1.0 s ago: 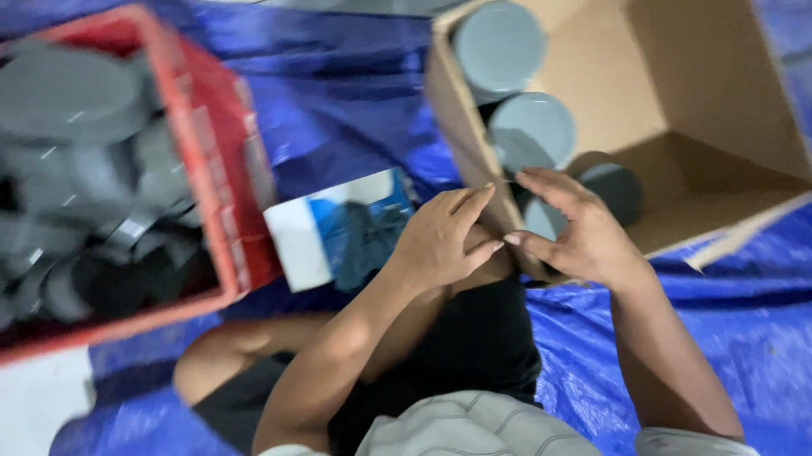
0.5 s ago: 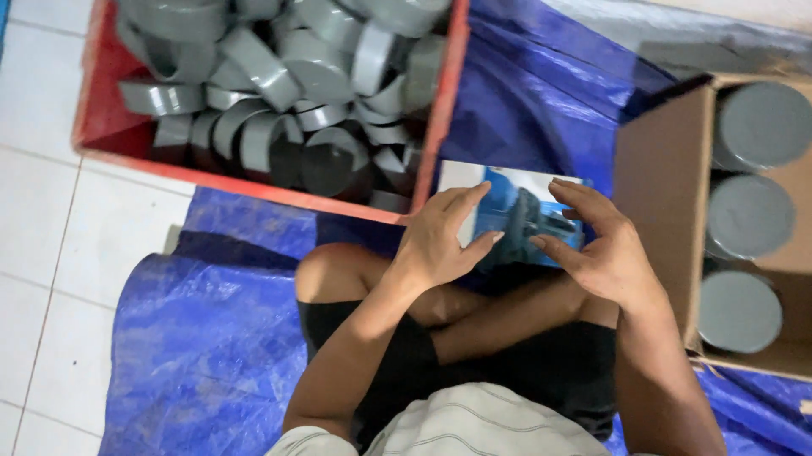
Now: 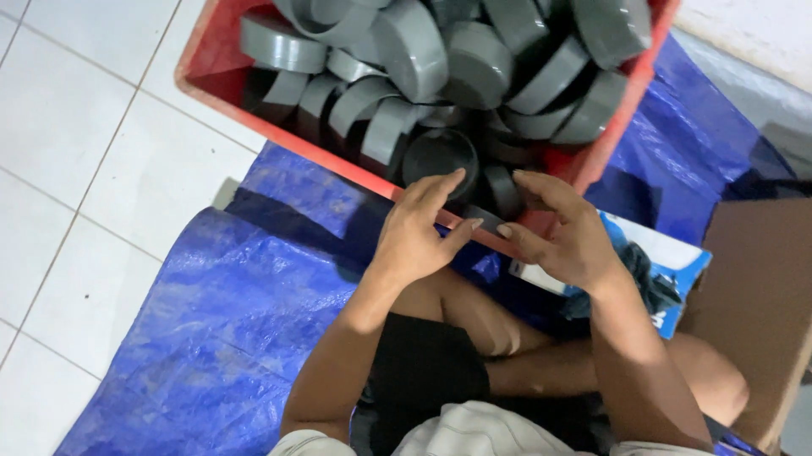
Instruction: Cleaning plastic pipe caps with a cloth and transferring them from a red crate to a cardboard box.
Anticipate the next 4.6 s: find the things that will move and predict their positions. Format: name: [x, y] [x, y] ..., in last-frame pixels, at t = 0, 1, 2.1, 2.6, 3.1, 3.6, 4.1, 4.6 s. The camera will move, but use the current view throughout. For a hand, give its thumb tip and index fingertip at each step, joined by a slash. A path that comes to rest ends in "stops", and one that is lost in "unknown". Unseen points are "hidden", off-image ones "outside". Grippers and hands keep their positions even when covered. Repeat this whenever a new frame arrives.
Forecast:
gray plastic pipe cap: [440, 165] [433, 168] [577, 215] [626, 263] [636, 267] [618, 275] [602, 254] [599, 250]
dark teal cloth: [641, 284] [641, 284] [641, 284] [641, 284] hidden hidden hidden [658, 301]
left hand: [476, 220]/[465, 169] [394, 157]/[369, 118] [599, 308]/[613, 193] [639, 344]/[687, 243] [652, 347]/[714, 250] [629, 351]/[672, 260] [606, 313]/[629, 226] [602, 303]/[625, 229]
right hand: [501, 228]/[515, 174] [407, 149]/[392, 101] [601, 282]/[665, 229] [649, 332]/[713, 312] [647, 329]/[711, 322] [630, 340]/[688, 331] [600, 324]/[693, 276] [672, 309]/[687, 290]

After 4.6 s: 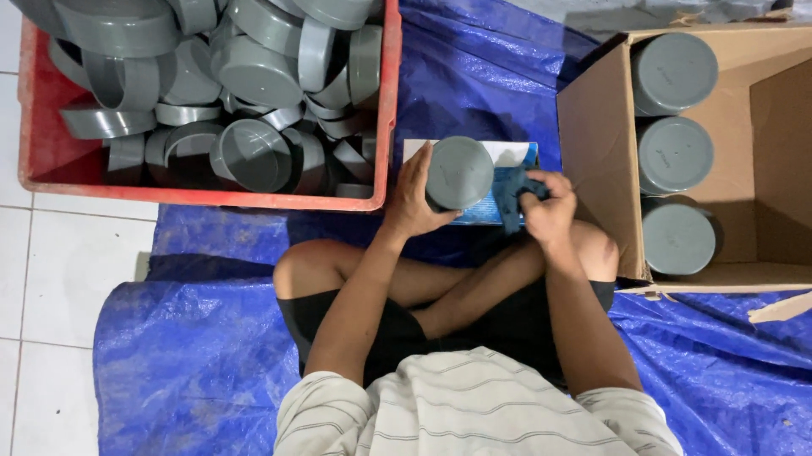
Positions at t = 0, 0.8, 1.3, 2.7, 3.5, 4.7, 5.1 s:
dark teal cloth: [513, 194] [474, 166] [478, 177] [473, 189] [483, 188] [484, 198] [480, 181]
right hand: [528, 195]/[528, 174] [468, 187]/[469, 162] [478, 187]/[483, 162] [469, 196]/[470, 172] [482, 191]/[488, 167] [481, 207]/[490, 180] [480, 190]/[490, 163]

